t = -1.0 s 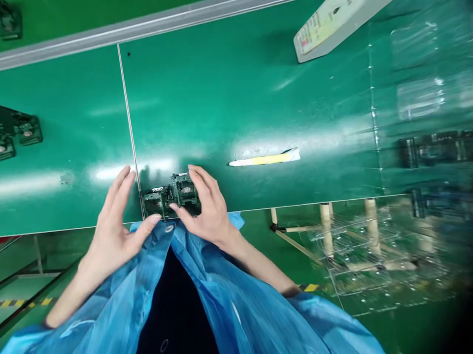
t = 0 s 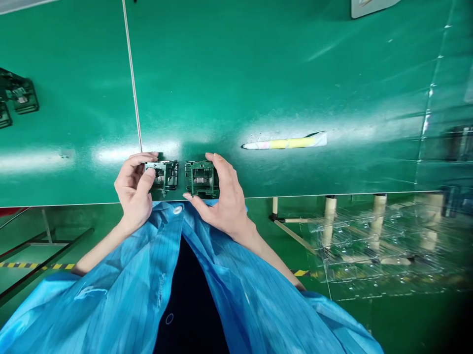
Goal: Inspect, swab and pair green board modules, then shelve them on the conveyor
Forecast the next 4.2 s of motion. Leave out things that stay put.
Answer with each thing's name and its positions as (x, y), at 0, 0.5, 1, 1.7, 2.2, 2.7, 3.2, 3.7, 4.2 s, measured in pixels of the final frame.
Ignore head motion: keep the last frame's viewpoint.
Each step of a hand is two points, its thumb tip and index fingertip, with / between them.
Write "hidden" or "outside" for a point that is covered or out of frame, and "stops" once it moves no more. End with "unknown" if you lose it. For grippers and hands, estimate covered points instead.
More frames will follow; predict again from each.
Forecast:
green circuit board module: (160, 176) (166, 173) (167, 178) (154, 185) (155, 186) (165, 195) (165, 194) (163, 188) (176, 179)
green circuit board module: (201, 179) (202, 181) (201, 180) (175, 193) (183, 194) (204, 191) (202, 196) (197, 189) (199, 177)
left hand: (155, 166)/(154, 161) (159, 163)/(152, 162) (166, 196)/(148, 144) (163, 208)/(158, 162) (165, 210)/(157, 162) (171, 215)/(156, 165) (172, 216)/(158, 164) (170, 208)/(156, 158) (188, 209)/(184, 155)
right hand: (186, 193)/(211, 150) (186, 197)/(209, 153) (193, 193)/(204, 160) (179, 207)/(168, 172) (187, 204)/(176, 172) (193, 215)/(206, 163) (187, 222)/(208, 169) (185, 210)/(199, 160) (268, 156)/(280, 127)

